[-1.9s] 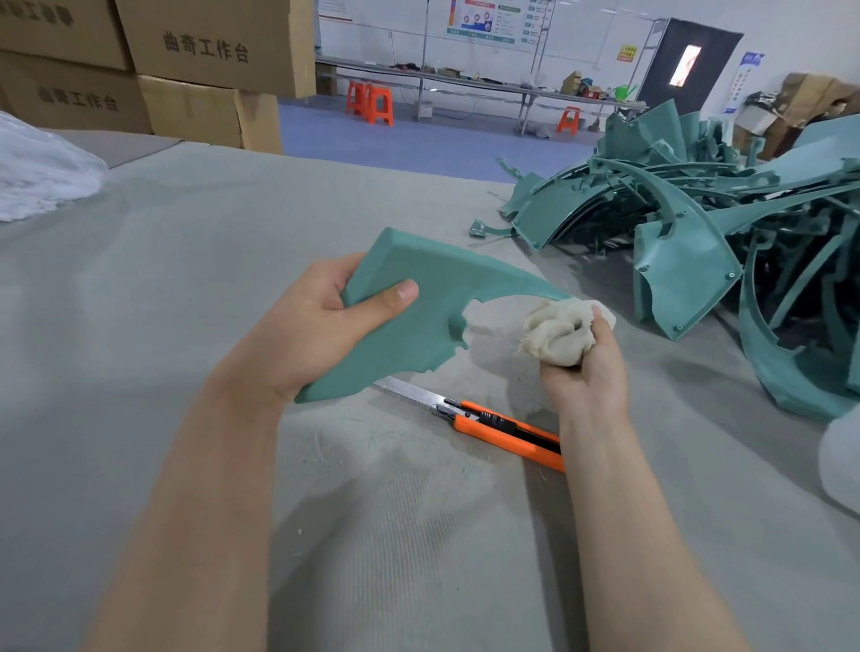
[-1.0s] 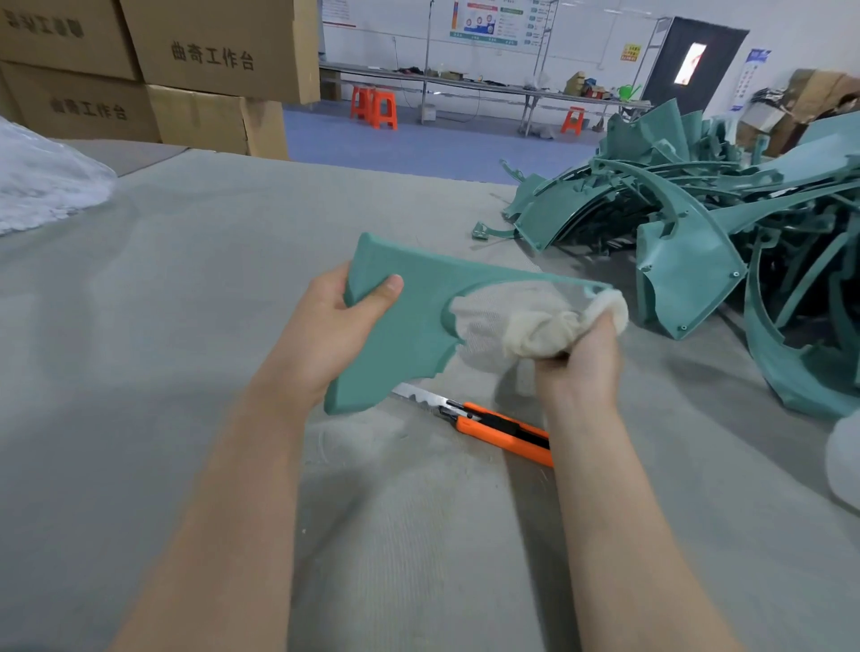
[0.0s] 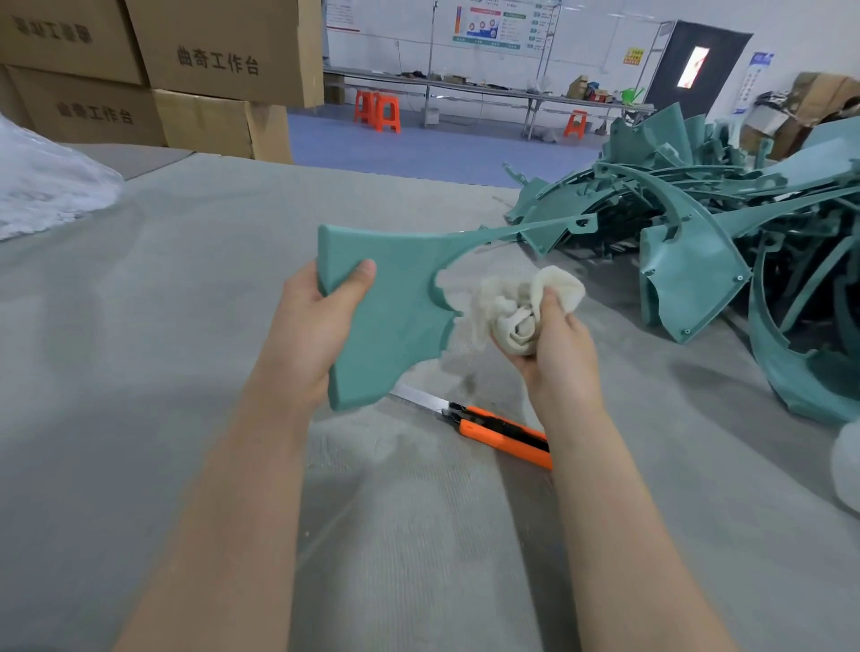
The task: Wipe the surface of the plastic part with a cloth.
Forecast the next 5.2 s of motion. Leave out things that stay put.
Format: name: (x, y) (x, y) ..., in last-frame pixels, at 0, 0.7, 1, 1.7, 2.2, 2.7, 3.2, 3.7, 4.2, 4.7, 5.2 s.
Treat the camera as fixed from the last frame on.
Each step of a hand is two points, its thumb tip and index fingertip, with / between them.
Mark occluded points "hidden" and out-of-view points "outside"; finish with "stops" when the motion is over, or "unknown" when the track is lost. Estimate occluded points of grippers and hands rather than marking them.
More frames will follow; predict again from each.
off-white cloth: (527, 309) (494, 306) (510, 318) (492, 313) (505, 322) (507, 316) (485, 316) (485, 323) (521, 310) (532, 326) (510, 313)
left hand: (370, 258)/(380, 260) (393, 274)/(402, 271) (368, 260)/(376, 257) (418, 317)/(436, 326) (368, 274)/(379, 268) (384, 273)/(396, 266) (398, 283)/(412, 264) (394, 276)/(404, 266) (434, 300)/(442, 279) (414, 289)/(421, 271) (384, 289)/(389, 277)
right hand: (540, 290)/(515, 296) (499, 288)/(478, 317) (517, 293)/(495, 307) (474, 304)/(480, 329) (485, 301)/(471, 314) (501, 292)/(479, 325) (471, 301)/(458, 303) (481, 294)/(455, 308) (508, 292)/(486, 309) (541, 295)/(516, 307) (507, 286)/(513, 286)

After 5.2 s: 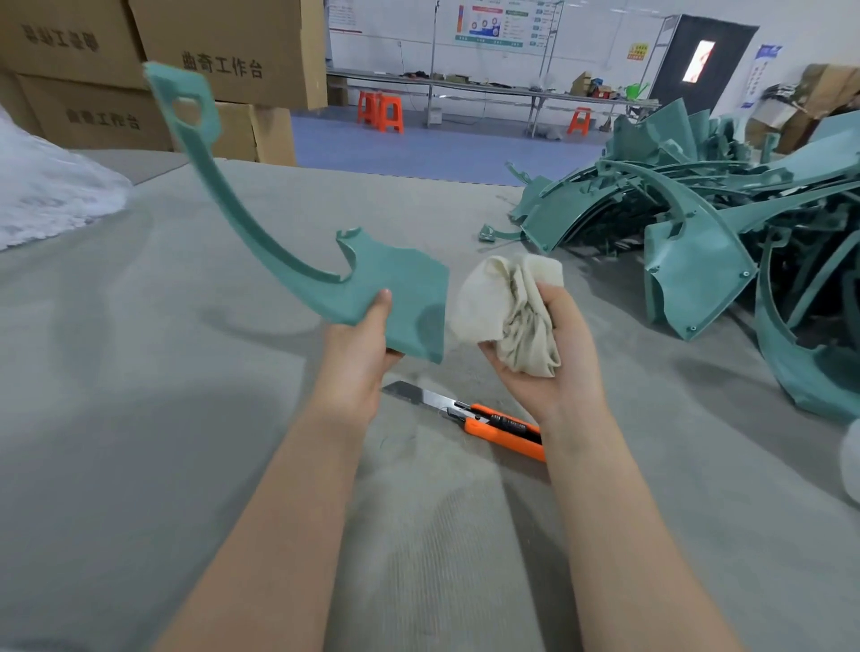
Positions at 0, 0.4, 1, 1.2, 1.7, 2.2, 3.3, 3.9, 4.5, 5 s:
off-white cloth: (513, 312) (461, 301) (478, 295) (542, 324) (466, 321) (474, 329) (516, 331) (495, 326) (456, 283) (506, 297)
left hand: (388, 290)/(393, 277) (422, 292)/(440, 279) (414, 285)/(443, 279) (406, 273)/(432, 264) (416, 282)/(433, 266) (423, 285)/(442, 275) (375, 271)/(386, 268) (384, 259)/(423, 261) (413, 266)/(486, 268) (412, 267)/(485, 287)
right hand: (510, 285)/(517, 285) (451, 309)/(459, 289) (490, 298)/(485, 269) (556, 309)/(542, 300) (464, 307)/(451, 324) (468, 305)/(457, 317) (512, 300)/(504, 298) (488, 317)/(465, 307) (457, 286)/(453, 245) (507, 295)/(544, 265)

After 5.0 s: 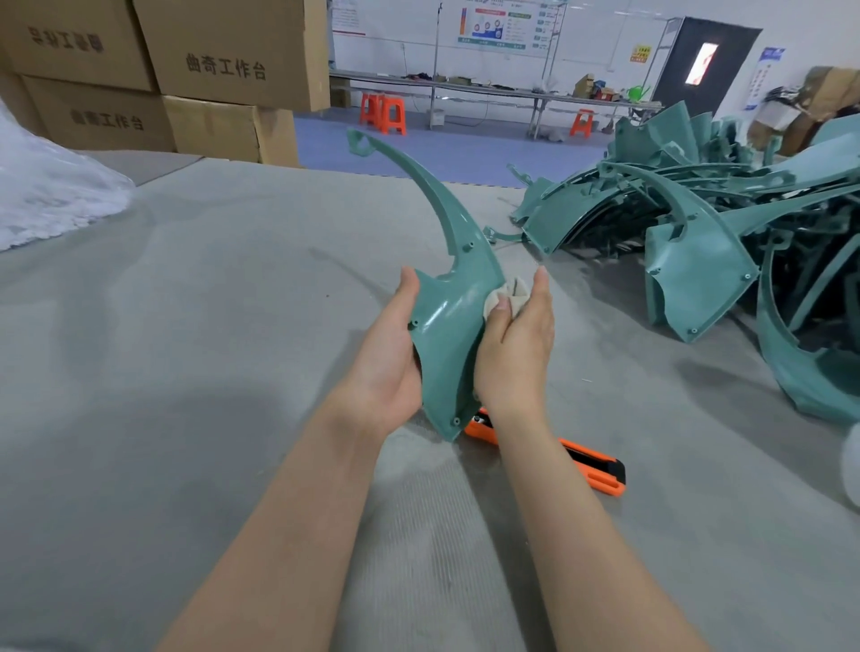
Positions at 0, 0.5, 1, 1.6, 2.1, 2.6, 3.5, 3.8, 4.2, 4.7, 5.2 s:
off-white cloth: (505, 298) (519, 296) (456, 295) (520, 311) (456, 301) (535, 306) (509, 304) (504, 274) (508, 283) (545, 296) (486, 280)
left hand: (411, 268)/(484, 289) (404, 263)/(473, 283) (386, 261)/(487, 280) (457, 302)/(459, 290) (437, 337)/(463, 337) (427, 317)/(441, 312) (401, 281)/(408, 291) (446, 291)/(466, 274) (439, 277)/(478, 303) (435, 302)/(444, 276) (455, 324)/(476, 300)
right hand: (507, 297)/(544, 267) (502, 289)/(532, 278) (449, 286)/(451, 279) (526, 281)/(523, 287) (446, 279)/(480, 279) (563, 272)/(572, 285) (509, 289)/(508, 308) (489, 261)/(469, 260) (501, 291)/(493, 306) (536, 294)/(531, 297) (498, 295)/(487, 278)

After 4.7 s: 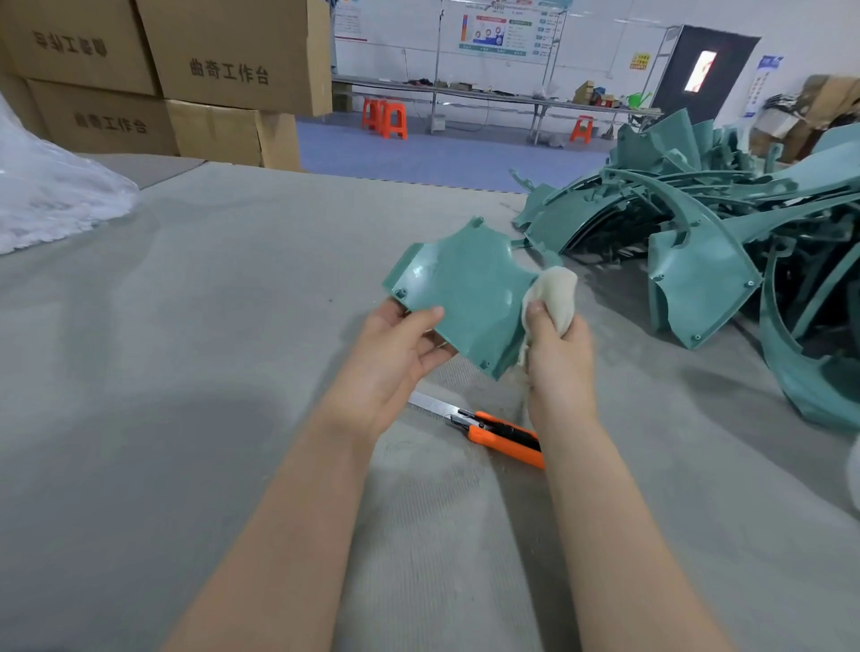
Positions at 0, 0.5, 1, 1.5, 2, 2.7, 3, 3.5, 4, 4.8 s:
off-white cloth: (550, 302) (491, 286) (460, 296) (524, 316) (514, 312) (535, 312) (446, 348) (517, 326) (522, 328) (555, 325)
left hand: (440, 308)/(449, 282) (460, 330)/(481, 306) (448, 333)/(473, 297) (399, 290)/(402, 264) (427, 300)/(432, 274) (459, 322)/(458, 300) (423, 289)/(433, 281) (478, 318)/(492, 307) (463, 321)/(475, 307) (458, 320)/(471, 304)
right hand: (541, 300)/(536, 303) (504, 301)/(493, 284) (469, 303)/(459, 291) (538, 303)/(539, 302) (519, 297)/(488, 334) (529, 305)/(518, 299) (438, 328)/(425, 341) (522, 310)/(499, 316) (519, 310)/(504, 313) (560, 311)/(544, 306)

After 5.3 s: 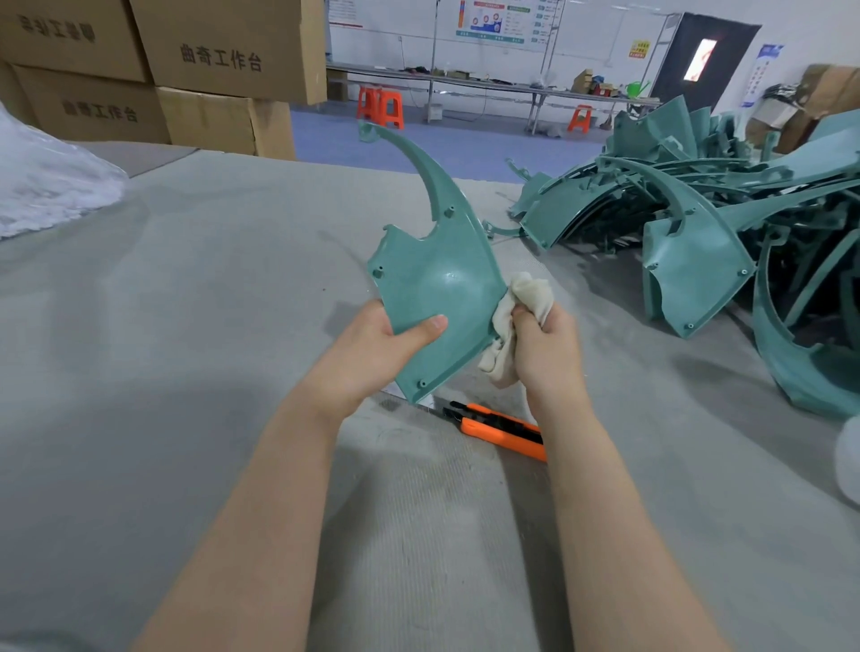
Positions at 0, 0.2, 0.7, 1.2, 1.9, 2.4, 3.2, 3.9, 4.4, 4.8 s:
off-white cloth: (515, 320) (533, 311) (550, 316) (525, 278) (481, 285) (493, 287) (526, 303) (527, 315) (525, 325) (543, 324)
left hand: (445, 314)/(459, 299) (448, 315)/(459, 300) (447, 314)/(460, 299) (469, 343)/(484, 326) (461, 363)/(467, 367) (463, 361)/(461, 375) (461, 358)/(460, 362) (426, 331)/(442, 327) (418, 273)/(403, 256) (383, 258)/(386, 250)
right hand: (525, 309)/(503, 324) (536, 297)/(524, 300) (558, 300)/(543, 300) (510, 276)/(517, 281) (438, 282)/(502, 275) (447, 273)/(519, 269) (528, 264)/(517, 292) (546, 275)/(536, 292) (541, 289)/(517, 309) (564, 297)/(560, 302)

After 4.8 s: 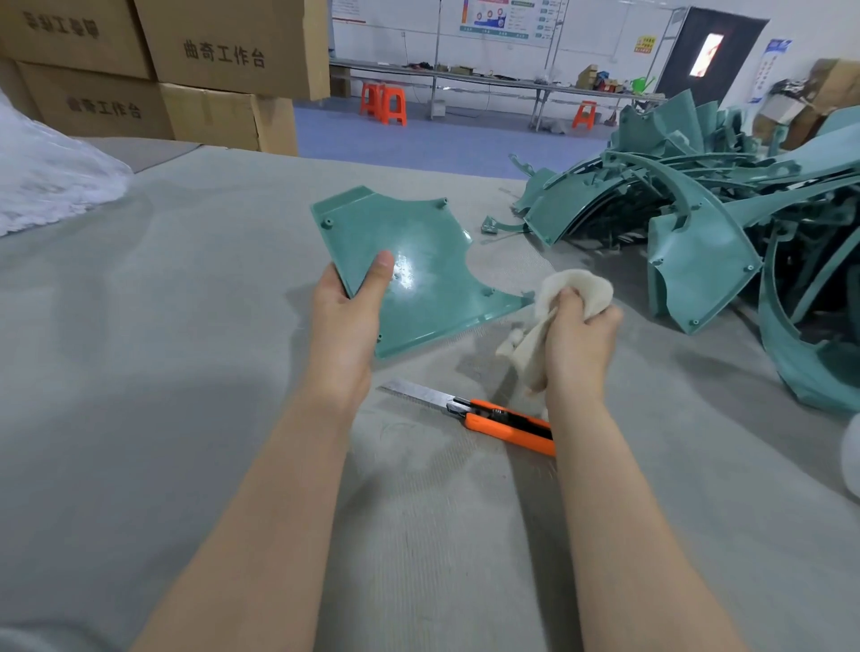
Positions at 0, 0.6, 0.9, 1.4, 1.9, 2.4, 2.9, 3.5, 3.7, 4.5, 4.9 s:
off-white cloth: (548, 319) (439, 278) (446, 282) (545, 284) (466, 297) (468, 320) (508, 306) (483, 317) (446, 314) (487, 312) (451, 313)
left hand: (387, 251)/(391, 244) (425, 275)/(438, 255) (423, 266)/(440, 251) (361, 249)/(374, 230) (370, 257)/(390, 236) (367, 250)/(388, 232) (408, 263)/(407, 246) (380, 253)/(376, 236) (380, 254)/(381, 242) (376, 247)/(368, 231) (391, 254)/(391, 239)
right hand: (569, 291)/(566, 297) (439, 286)/(440, 269) (447, 289)/(444, 274) (551, 292)/(540, 273) (456, 293)/(451, 290) (448, 285)/(451, 293) (507, 272)/(494, 291) (498, 278)/(496, 268) (430, 286)/(451, 267) (503, 273)/(499, 271) (441, 286)/(447, 280)

